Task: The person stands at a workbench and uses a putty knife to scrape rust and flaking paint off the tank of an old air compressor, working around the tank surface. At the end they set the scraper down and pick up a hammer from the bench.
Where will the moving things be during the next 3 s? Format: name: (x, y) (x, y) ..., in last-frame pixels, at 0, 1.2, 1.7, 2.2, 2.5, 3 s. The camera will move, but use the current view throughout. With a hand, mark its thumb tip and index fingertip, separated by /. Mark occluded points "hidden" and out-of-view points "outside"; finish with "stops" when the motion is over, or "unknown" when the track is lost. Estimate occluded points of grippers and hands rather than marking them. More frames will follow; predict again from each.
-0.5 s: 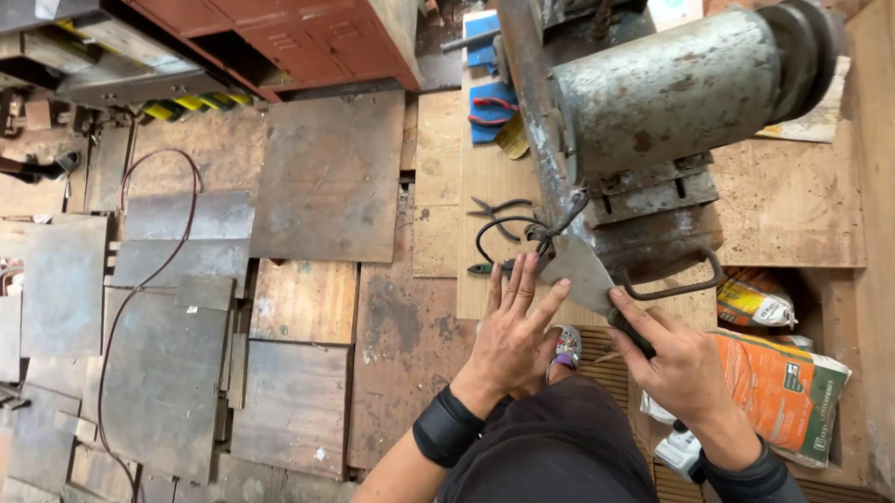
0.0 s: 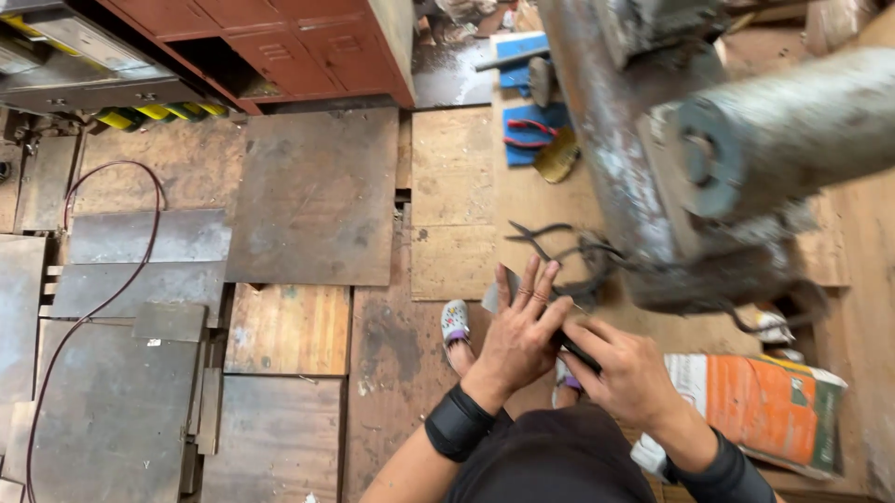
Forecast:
putty knife with dark handle: (543, 326) (394, 168) (337, 129) (328, 139) (342, 200) (423, 274)
dark metal hammer: (513, 60) (513, 60) (496, 122) (379, 84) (383, 219) (484, 406)
left hand: (554, 326)/(567, 299) (414, 163)/(413, 141) (357, 131)/(361, 115) (348, 145)/(357, 130) (357, 206)/(368, 193) (419, 280)/(447, 271)
right hand: (567, 358)/(564, 326) (472, 162)/(487, 151) (467, 145)/(472, 151) (367, 174)/(383, 160) (373, 283)/(398, 270) (456, 408)/(452, 405)

